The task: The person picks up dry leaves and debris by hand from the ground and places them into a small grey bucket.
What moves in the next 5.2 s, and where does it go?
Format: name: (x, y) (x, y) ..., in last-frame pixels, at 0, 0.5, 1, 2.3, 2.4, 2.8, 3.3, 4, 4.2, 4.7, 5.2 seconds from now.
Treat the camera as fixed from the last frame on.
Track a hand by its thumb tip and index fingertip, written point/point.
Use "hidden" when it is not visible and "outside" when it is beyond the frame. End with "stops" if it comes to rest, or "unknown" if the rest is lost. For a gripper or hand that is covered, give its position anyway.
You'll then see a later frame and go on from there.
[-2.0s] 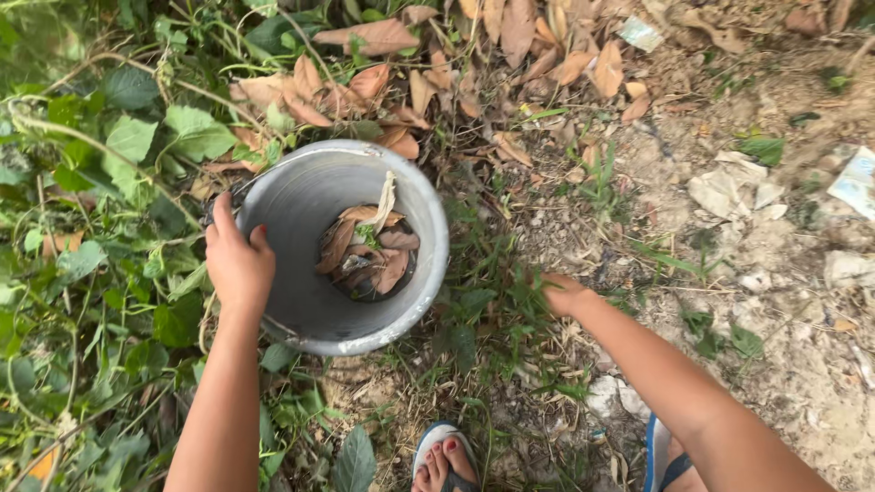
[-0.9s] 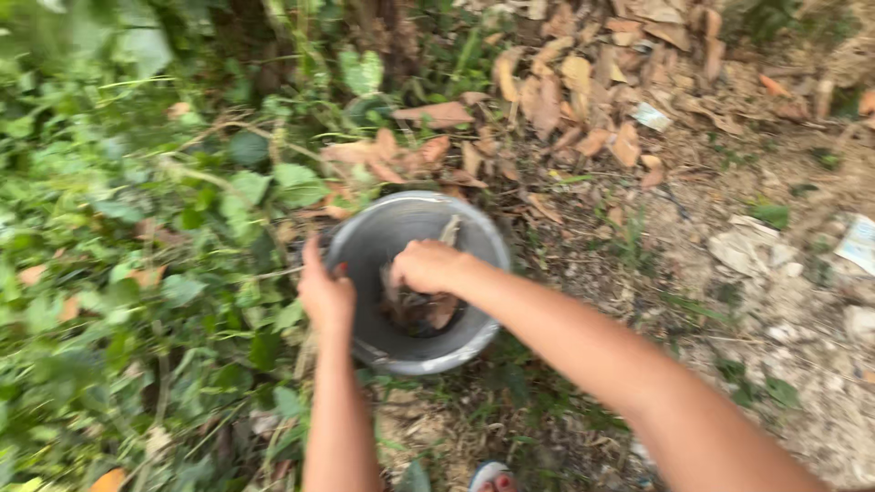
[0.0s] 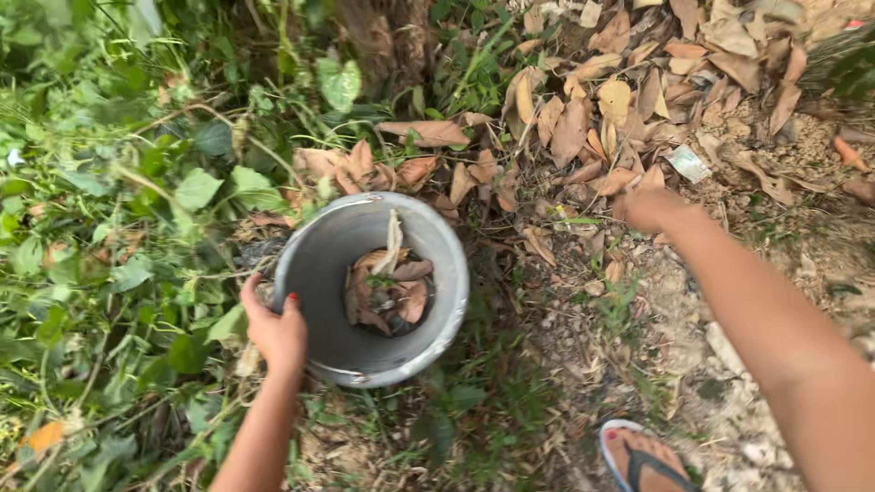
small grey bucket: (370, 290) (368, 299) (365, 299) (379, 293) (379, 294) (381, 297) (378, 292) (386, 283) (385, 282) (390, 281) (393, 289)
narrow curled tan leaf: (539, 246) (539, 246) (539, 246) (539, 246) (539, 246) (573, 255) (616, 265) (423, 247) (413, 281) hidden hidden
rolled stick-like brown leaf: hidden hidden (586, 209) (408, 314) stops
left hand: (293, 298)/(258, 277) (293, 305)/(250, 289) (295, 313)/(251, 290) (299, 318)/(275, 284) (299, 320)/(274, 286) (299, 319)/(275, 284) (298, 317)/(273, 284) (307, 313)/(283, 281) stops
right hand: (632, 225)/(621, 218) (591, 246)/(574, 237) (589, 221)/(599, 212) (550, 238)/(542, 237) (543, 250)/(540, 225) (531, 252)/(533, 234) (570, 234)/(559, 215) (434, 239)/(419, 220) (421, 250)/(408, 237) (510, 229)/(511, 227) (512, 246)/(490, 230)

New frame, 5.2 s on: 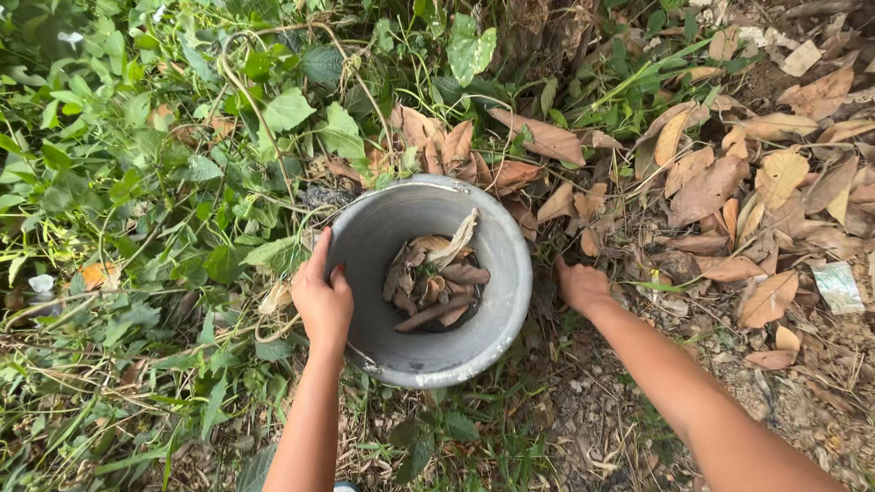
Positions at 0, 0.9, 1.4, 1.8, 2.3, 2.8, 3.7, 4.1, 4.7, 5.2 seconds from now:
small grey bucket: (428, 282) (429, 272) (434, 265) (430, 263) (412, 264) (406, 266) (418, 272) (421, 271) (430, 258) (431, 267)
pair of broad brown dry leaves: hidden (603, 210) (500, 211) (442, 273) stops
small orange dry leaf: (687, 362) (687, 362) (687, 362) (687, 362) (687, 362) (687, 362) (625, 178) (422, 244) (427, 307) (427, 307)
left hand: (336, 271)/(324, 229) (343, 265)/(330, 225) (346, 272)/(328, 225) (342, 273)/(327, 225) (330, 273)/(314, 227) (332, 272)/(321, 227) (342, 286)/(318, 241) (347, 292)/(316, 238) (341, 260)/(331, 218) (343, 263)/(333, 216)
right hand: (574, 279)/(559, 252) (668, 217)/(645, 203) (534, 216)/(520, 193) (471, 244)/(459, 220) (717, 301)/(707, 291) (688, 357)/(663, 321) (635, 201)/(625, 189) (455, 258)/(460, 244) (666, 223)/(662, 212) (600, 291)/(586, 268)

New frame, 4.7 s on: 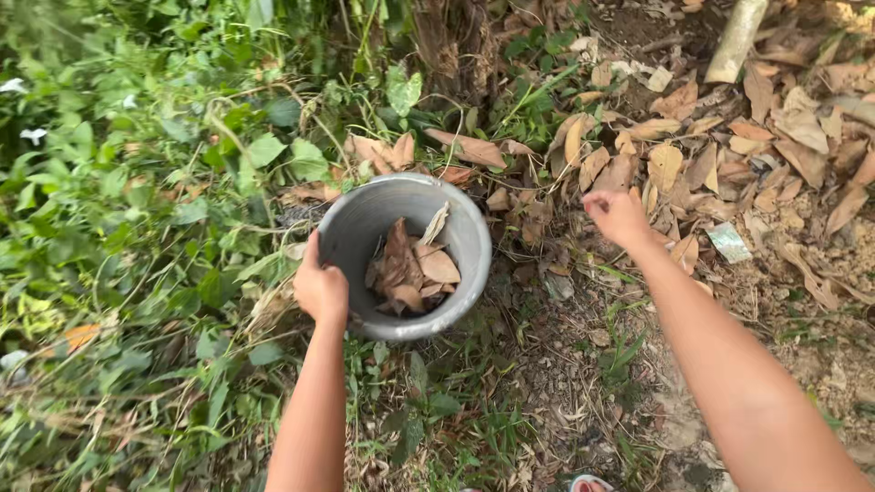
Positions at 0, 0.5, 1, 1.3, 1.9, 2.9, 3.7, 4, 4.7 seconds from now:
right hand: (587, 205)/(583, 198) (551, 276)/(537, 259) (567, 217)/(564, 198) (578, 196)/(573, 179) (599, 255)/(595, 247) (596, 265)/(602, 263) (558, 246)/(554, 245) (542, 202)/(537, 201) (553, 225)/(553, 227)

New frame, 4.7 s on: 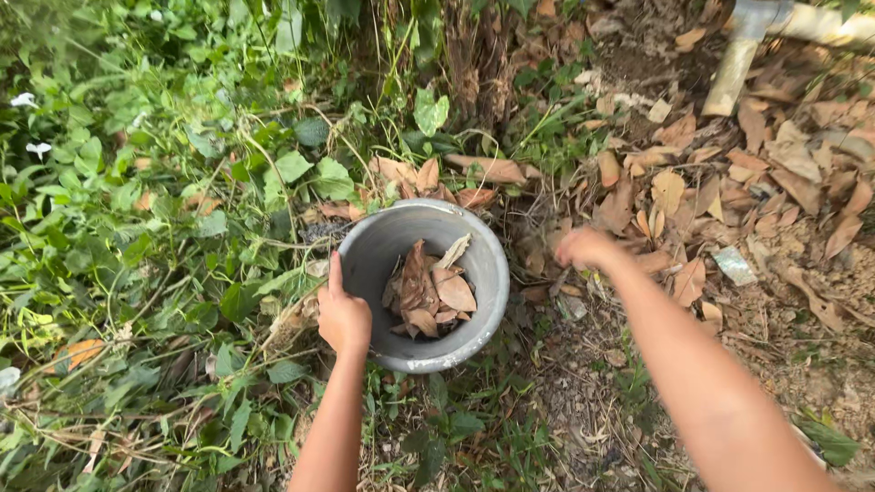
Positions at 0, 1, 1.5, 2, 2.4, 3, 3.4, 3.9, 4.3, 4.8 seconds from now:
bunch of yellow-tan dry leaves: hidden hidden (612, 195) (441, 269) (454, 214) (451, 240) stops
clump of dry leaves and twigs: hidden hidden hidden hidden hidden (542, 254) (537, 262) (559, 274) (575, 263) (600, 279)
right hand: (562, 252)/(562, 254) (543, 239)/(554, 242) (627, 184)/(633, 186) (436, 257)/(444, 249) (539, 197)/(534, 192) (544, 264)/(566, 249) (533, 275)/(549, 239) (563, 285)/(581, 253) (586, 273)/(583, 233) (627, 283)/(603, 268)

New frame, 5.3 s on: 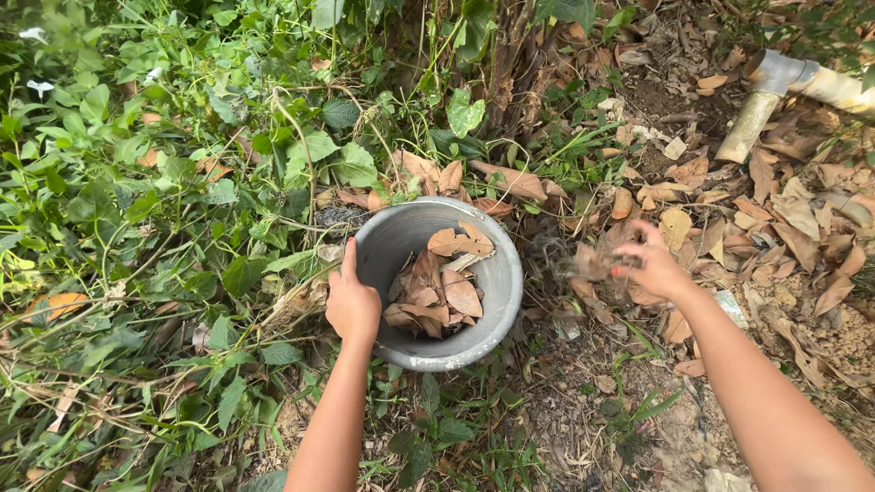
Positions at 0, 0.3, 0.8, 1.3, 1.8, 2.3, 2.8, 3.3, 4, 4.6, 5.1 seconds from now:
long reddish-brown dry leaf: (511, 180) (511, 180) (511, 180) (511, 180) (511, 180) (511, 180) (511, 180) (511, 180) (510, 185) (508, 199) (491, 200)
clump of dry leaves and twigs: (602, 262) (595, 221) (447, 238) (416, 278) (406, 263) stops
thin twig with dry leaf: hidden hidden hidden hidden hidden (573, 269) (456, 280) (452, 301) hidden hidden hidden
right hand: (615, 275)/(613, 259) (612, 220)/(616, 202) (481, 226)/(463, 217) (431, 258)/(408, 248) (533, 262)/(521, 231) (608, 234)/(601, 237) (472, 258)/(464, 257) (469, 296)/(455, 249) (528, 206)/(542, 177) (566, 195)/(568, 173) (487, 231)/(502, 206)

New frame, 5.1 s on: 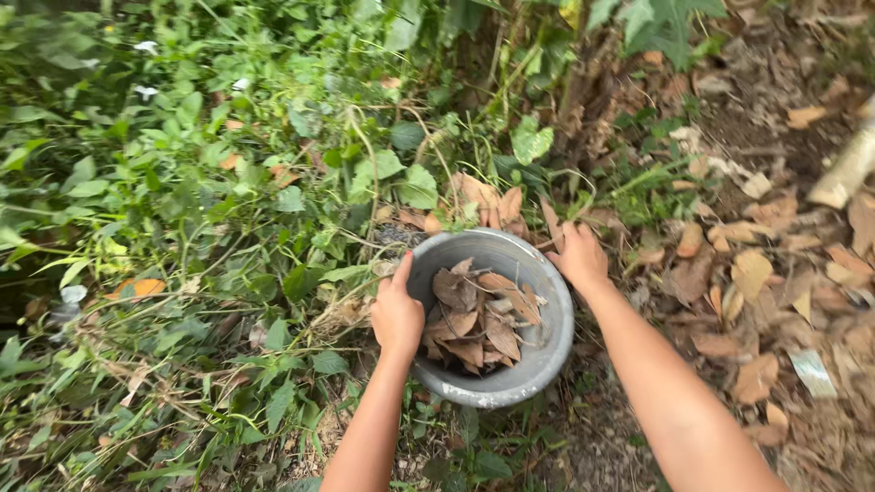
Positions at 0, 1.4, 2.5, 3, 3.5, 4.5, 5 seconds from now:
small grey bucket: (487, 318) (486, 313) (481, 315) (469, 321) (459, 326) (479, 317) (471, 319)
long reddish-brown dry leaf: (552, 224) (464, 307) (464, 307) (464, 307) (464, 307) (464, 307) hidden
slender tan dry leaf: (648, 330) (648, 330) (648, 330) (648, 330) (640, 331) (486, 266) (502, 283)
right hand: (545, 257)/(564, 231) (581, 245)/(573, 239) (532, 257)/(525, 250) (676, 326)/(668, 319) (641, 356)/(642, 337) (510, 275)/(506, 270) (559, 266)/(544, 247)

